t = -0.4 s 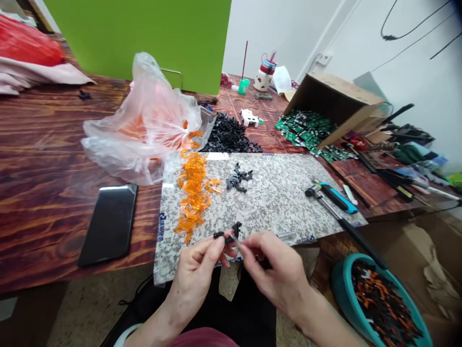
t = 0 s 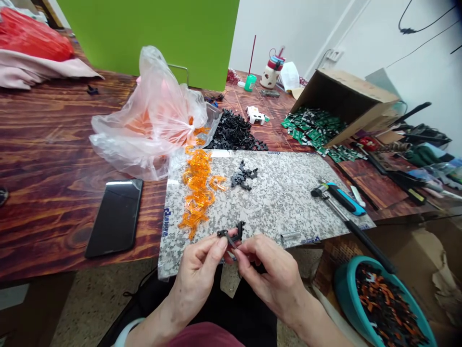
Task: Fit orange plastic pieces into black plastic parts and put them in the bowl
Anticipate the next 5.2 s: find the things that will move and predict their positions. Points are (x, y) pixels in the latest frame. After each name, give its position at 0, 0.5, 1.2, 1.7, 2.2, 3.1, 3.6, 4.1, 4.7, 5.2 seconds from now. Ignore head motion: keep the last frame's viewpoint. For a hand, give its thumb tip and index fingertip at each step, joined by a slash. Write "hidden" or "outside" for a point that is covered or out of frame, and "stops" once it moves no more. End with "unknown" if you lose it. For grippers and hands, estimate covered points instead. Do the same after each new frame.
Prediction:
black plastic part: (232, 235) (234, 236) (237, 237) (238, 239) (236, 239) (239, 259) (235, 252) (235, 251) (225, 237) (227, 234)
small metal pin: (231, 244) (232, 244) hidden hidden (237, 250) (242, 261) (236, 258) (233, 252) (230, 244) hidden
left hand: (226, 240)/(234, 264) (228, 241)/(235, 265) (232, 243)/(240, 267) (235, 246)/(237, 271) (232, 245)/(234, 266) (237, 261)/(229, 292) (232, 249)/(228, 272) (233, 252)/(238, 270) (230, 238)/(241, 244) (230, 237)/(241, 250)
right hand: (241, 254)/(238, 260) (241, 256)/(239, 265) (243, 254)/(244, 269) (243, 256)/(246, 268) (243, 256)/(244, 262) (245, 274)/(260, 265) (243, 264)/(247, 247) (244, 254)/(240, 252) (240, 248)/(234, 238) (231, 255)/(223, 259)

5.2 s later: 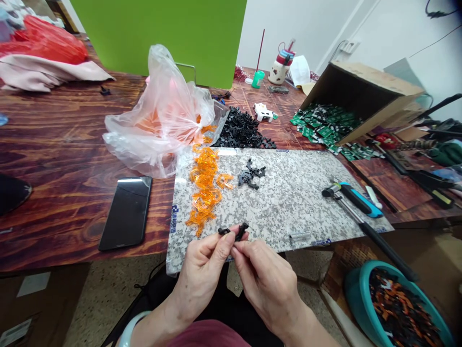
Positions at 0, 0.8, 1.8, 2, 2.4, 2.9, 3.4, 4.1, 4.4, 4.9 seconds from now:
black plastic part: (234, 232) (237, 238) (236, 239) (238, 245) (241, 257) (238, 253) (236, 240) (237, 243) (239, 259) (230, 236)
small metal pin: hidden hidden hidden hidden (244, 260) (238, 258) (238, 247) hidden hidden hidden
left hand: (237, 235)/(248, 249) (236, 242)/(239, 269) (236, 241)/(234, 268) (237, 249)/(234, 275) (238, 263)/(238, 292) (238, 246)/(243, 261) (232, 242)/(243, 245) (236, 251)/(240, 272) (236, 268)/(240, 293) (220, 235)/(229, 254)
right hand: (238, 254)/(230, 257) (239, 257)/(231, 263) (242, 252)/(241, 259) (244, 253)/(251, 261) (241, 269)/(257, 263) (244, 265)/(244, 245) (244, 250)/(241, 247) (244, 244)/(238, 247) (248, 262)/(247, 273) (225, 190)/(231, 185)

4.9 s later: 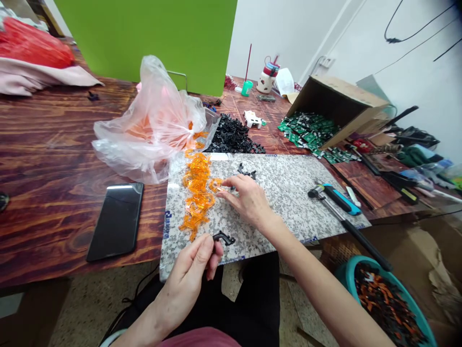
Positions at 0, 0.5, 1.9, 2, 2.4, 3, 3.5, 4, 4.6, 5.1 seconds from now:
black plastic part: (224, 238) (219, 232) (227, 236) (226, 237) (225, 237) (226, 237) (226, 240) (228, 247) (228, 248) (228, 252)
translucent orange plastic piece: (217, 188) (229, 190) (227, 242) (227, 242) (225, 241) (226, 242) (227, 243) (227, 251) stops
left hand: (214, 237)/(224, 256) (214, 235)/(221, 248) (224, 245)/(230, 264) (224, 244)/(232, 263) (221, 242)/(233, 257) (228, 249)/(234, 262) (226, 249)/(231, 268) (225, 256)/(228, 278) stops
right hand: (218, 193)/(224, 189) (228, 194)/(231, 194) (242, 243)/(231, 234) (241, 243)/(231, 234) (241, 241)/(230, 234) (241, 245)/(231, 240) (241, 250)/(231, 243) (235, 251)/(228, 250) (234, 254)/(227, 251) (233, 257)/(227, 259)

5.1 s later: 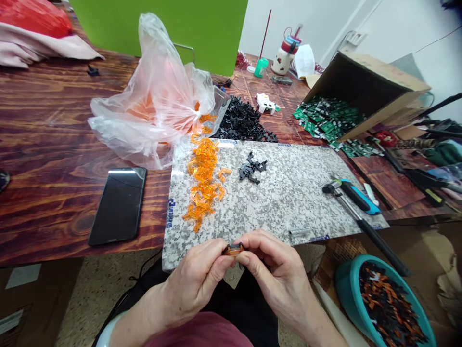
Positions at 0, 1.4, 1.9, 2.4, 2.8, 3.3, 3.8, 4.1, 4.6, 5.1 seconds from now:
black plastic part: (253, 179) (253, 179) (253, 179) (253, 179) (256, 174) (243, 238) (250, 239) (238, 230) (226, 219) (231, 227)
small metal pin: hidden hidden hidden hidden hidden hidden hidden hidden (237, 230) (230, 237)
right hand: (239, 254)/(233, 256) (358, 273)/(355, 270) (444, 248)/(442, 244) (262, 180)/(263, 179) (261, 180)/(260, 187) (249, 253)/(260, 260) (311, 179)/(308, 182) (306, 180)/(306, 182) (246, 242)/(238, 243) (237, 245)/(229, 250)

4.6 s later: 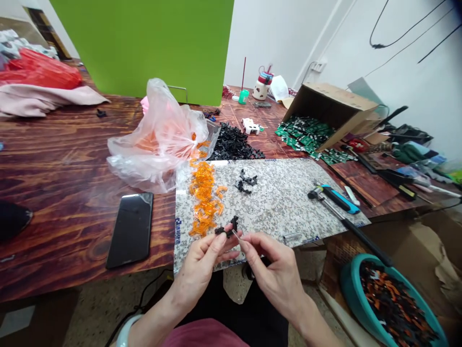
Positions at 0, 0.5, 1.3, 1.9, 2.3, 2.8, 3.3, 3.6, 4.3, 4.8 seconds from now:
black plastic part: (227, 229) (233, 236) (233, 239) (234, 247) (236, 256) (235, 254) (238, 255) (238, 253) (235, 249) (237, 253)
small metal pin: (238, 238) (233, 245) (233, 251) (237, 257) (239, 261) hidden hidden hidden (236, 261) (236, 261)
left hand: (229, 234)/(239, 231) (232, 241)/(244, 248) (233, 243)/(240, 259) (233, 250)/(233, 271) (236, 259)/(231, 283) (235, 253)/(232, 279) (235, 257)/(230, 280) (236, 256)/(233, 276) (234, 252)/(229, 273) (239, 259)/(231, 280)
right hand: (246, 246)/(239, 248) (238, 250)/(233, 256) (237, 256)/(236, 259) (241, 257)/(246, 258) (241, 266)/(248, 263) (241, 262)/(252, 266) (240, 266)/(243, 259) (241, 261)/(242, 259) (241, 261)/(242, 255) (242, 265)/(245, 269)

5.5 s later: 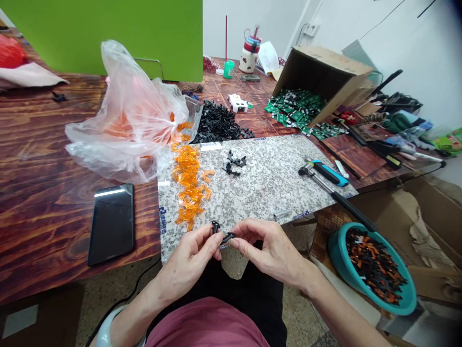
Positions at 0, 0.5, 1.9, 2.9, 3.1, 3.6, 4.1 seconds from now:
black plastic part: (222, 233) (223, 221) (212, 216) stops
black plastic part: (231, 171) (231, 171) (233, 170) hidden hidden (229, 187) (229, 187)
translucent orange plastic piece: (207, 174) (207, 174) (207, 174) (207, 174) (202, 182) (229, 206) (214, 224)
left hand: (224, 235)/(218, 254) (221, 226)/(231, 226) (204, 223)/(211, 234) (205, 223)/(212, 234) (204, 224)/(212, 234) (207, 223)/(215, 232) (208, 228)/(215, 234)
right hand: (232, 243)/(231, 241) (223, 245)/(229, 242) (234, 176)/(233, 171) (215, 177)/(217, 179) (200, 179)/(205, 177) (236, 205)/(233, 206) (226, 222)/(220, 219)

